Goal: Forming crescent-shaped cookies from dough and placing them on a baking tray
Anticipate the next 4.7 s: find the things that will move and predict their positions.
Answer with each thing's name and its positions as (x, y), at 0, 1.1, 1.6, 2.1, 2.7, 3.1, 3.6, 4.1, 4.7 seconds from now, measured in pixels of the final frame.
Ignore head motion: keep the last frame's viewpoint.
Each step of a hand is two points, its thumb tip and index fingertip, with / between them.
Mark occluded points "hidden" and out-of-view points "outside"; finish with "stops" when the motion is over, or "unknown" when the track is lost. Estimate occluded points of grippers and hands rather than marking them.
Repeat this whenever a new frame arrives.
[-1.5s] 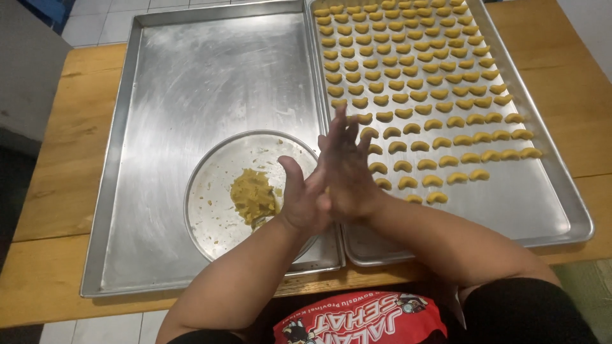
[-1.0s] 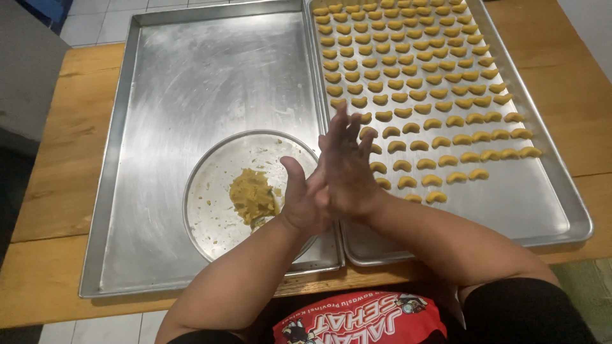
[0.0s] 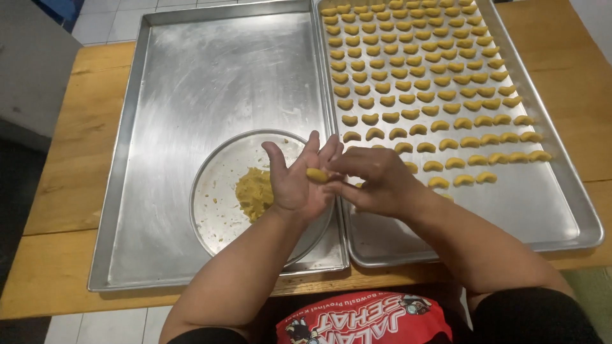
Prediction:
yellow cookie dough piece: (318, 175) (338, 167) (483, 169) (504, 178) (504, 177) stops
left hand: (256, 147)/(314, 132) (294, 153)/(307, 131) (432, 184)/(426, 170) (462, 190)/(457, 176) (459, 189)/(453, 176) (439, 178)/(432, 164) (293, 149)/(295, 135) (224, 148)/(232, 137) (242, 148)/(253, 139)
right hand: (326, 187)/(325, 174) (343, 171)/(340, 160) (488, 174)/(489, 160) (510, 180)/(509, 169) (512, 182)/(509, 170) (521, 180)/(518, 163) (389, 199)/(377, 181) (281, 207)/(276, 206) (289, 187)/(287, 186)

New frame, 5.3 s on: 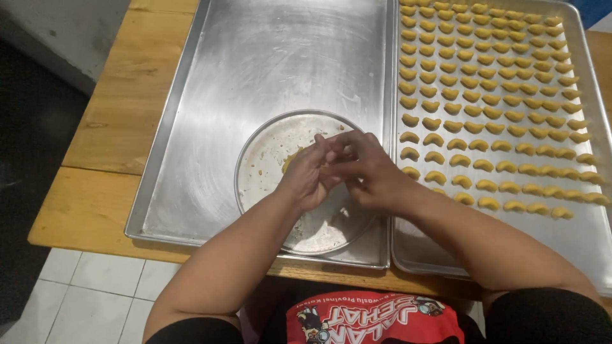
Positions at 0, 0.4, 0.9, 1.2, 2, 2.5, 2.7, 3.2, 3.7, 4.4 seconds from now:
left hand: (316, 124)/(346, 139) (285, 132)/(361, 136) (356, 119)/(423, 126) (370, 150)/(448, 131) (353, 128)/(432, 118) (359, 138)/(440, 134) (362, 140)/(424, 137) (363, 133)/(424, 130) (357, 131)/(427, 128) (365, 122)/(427, 123)
right hand: (338, 172)/(322, 171) (336, 186)/(325, 117) (378, 197)/(402, 124) (403, 175)/(439, 103) (392, 179)/(440, 107) (389, 174)/(444, 103) (362, 237)/(399, 147) (368, 222)/(401, 139) (374, 214)/(411, 131) (369, 222)/(397, 134)

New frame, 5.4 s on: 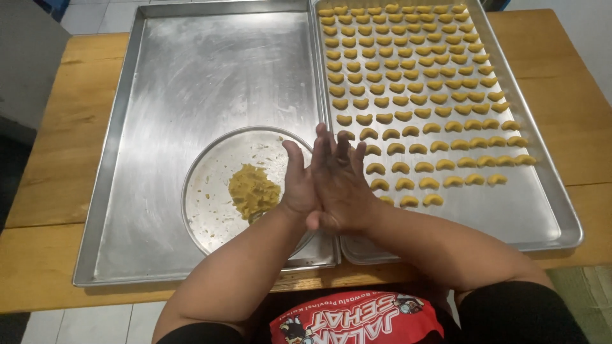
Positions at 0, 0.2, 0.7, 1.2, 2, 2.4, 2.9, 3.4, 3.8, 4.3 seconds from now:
left hand: (280, 142)/(341, 126) (274, 145)/(353, 122) (275, 147)/(354, 120) (283, 146)/(356, 124) (288, 154)/(348, 129) (281, 170)/(340, 139) (280, 161)/(354, 119) (284, 171)/(343, 126) (271, 146)/(362, 135) (268, 144)/(347, 129)
right hand: (308, 228)/(321, 139) (319, 184)/(347, 104) (319, 172)/(344, 104) (317, 175)/(349, 104) (313, 253)/(314, 148) (305, 253)/(315, 150) (310, 246)/(321, 142) (320, 213)/(347, 118) (323, 178)/(359, 94) (328, 172)/(349, 98)

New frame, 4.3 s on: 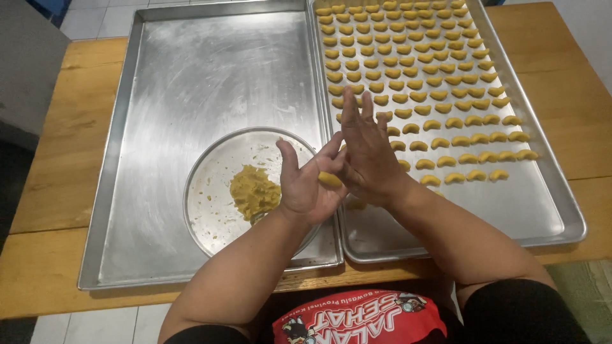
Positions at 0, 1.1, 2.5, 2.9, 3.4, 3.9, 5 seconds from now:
yellow cookie dough piece: (330, 179) (334, 168) (456, 195) stops
metal baking tray of crescent cookies: (431, 104) (431, 104) (431, 104) (448, 111) (450, 115) (444, 117) (411, 114)
left hand: (267, 144)/(347, 127) (303, 152)/(316, 124) (412, 180)/(407, 164) (389, 174)/(391, 159) (379, 175)/(381, 163) (357, 179)/(357, 167) (251, 157)/(264, 151)
right hand: (328, 171)/(348, 96) (334, 169)/(334, 162) (462, 196)/(463, 188) (421, 241)/(436, 216) (413, 238)/(424, 224) (407, 237)/(415, 228) (279, 230)/(281, 224)

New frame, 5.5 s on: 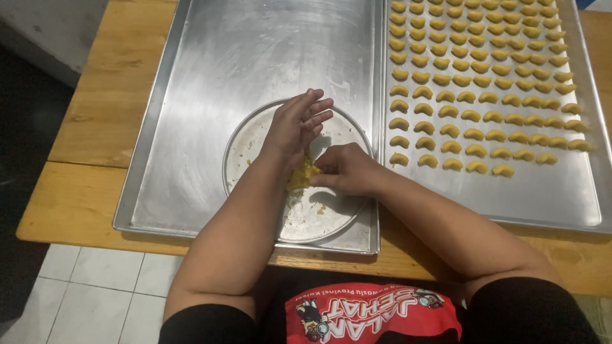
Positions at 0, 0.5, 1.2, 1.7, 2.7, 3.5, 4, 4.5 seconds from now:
yellow cookie dough piece: (313, 172) (331, 150) (290, 122) (308, 137) hidden hidden hidden hidden
left hand: (314, 90)/(321, 92) (319, 95)/(335, 103) (267, 80)/(316, 74) (256, 92)/(340, 84) (304, 113)/(384, 115) (294, 124)/(366, 107) (311, 132)/(396, 112) (308, 137)/(372, 116)
right hand: (309, 184)/(316, 172) (337, 144)/(326, 147) (322, 171)/(324, 165) (316, 192)/(315, 191) (334, 154)/(360, 91) (327, 160)/(373, 98) (344, 156)/(398, 88) (336, 152)/(397, 97)

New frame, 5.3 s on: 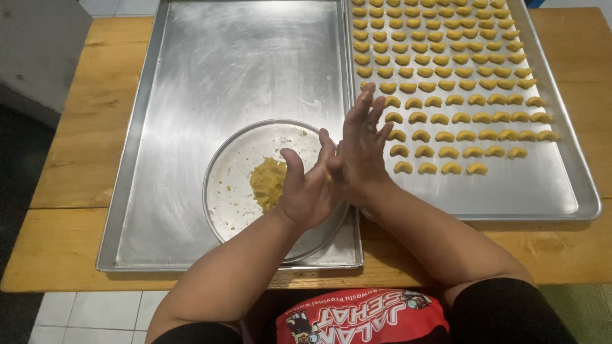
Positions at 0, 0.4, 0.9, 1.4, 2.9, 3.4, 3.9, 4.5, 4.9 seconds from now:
yellow cookie dough piece: hidden hidden (320, 175) (365, 200) (500, 150) (496, 171) stops
yellow cookie dough piece: hidden hidden hidden hidden hidden hidden hidden (287, 173) (297, 161)
left hand: (269, 157)/(342, 124) (276, 175)/(345, 124) (261, 144)/(322, 130) (348, 146)/(356, 133) (444, 148)/(433, 141) (290, 131)/(290, 119) (248, 122)/(253, 109) (254, 121)/(262, 113) (266, 124)/(304, 124)
right hand: (314, 165)/(361, 100) (299, 207)/(332, 124) (324, 193)/(326, 174) (359, 204)/(359, 193) (502, 156)/(501, 146) (335, 179)/(323, 168) (284, 197)/(275, 176) (296, 178)/(294, 176) (303, 161)/(294, 153)

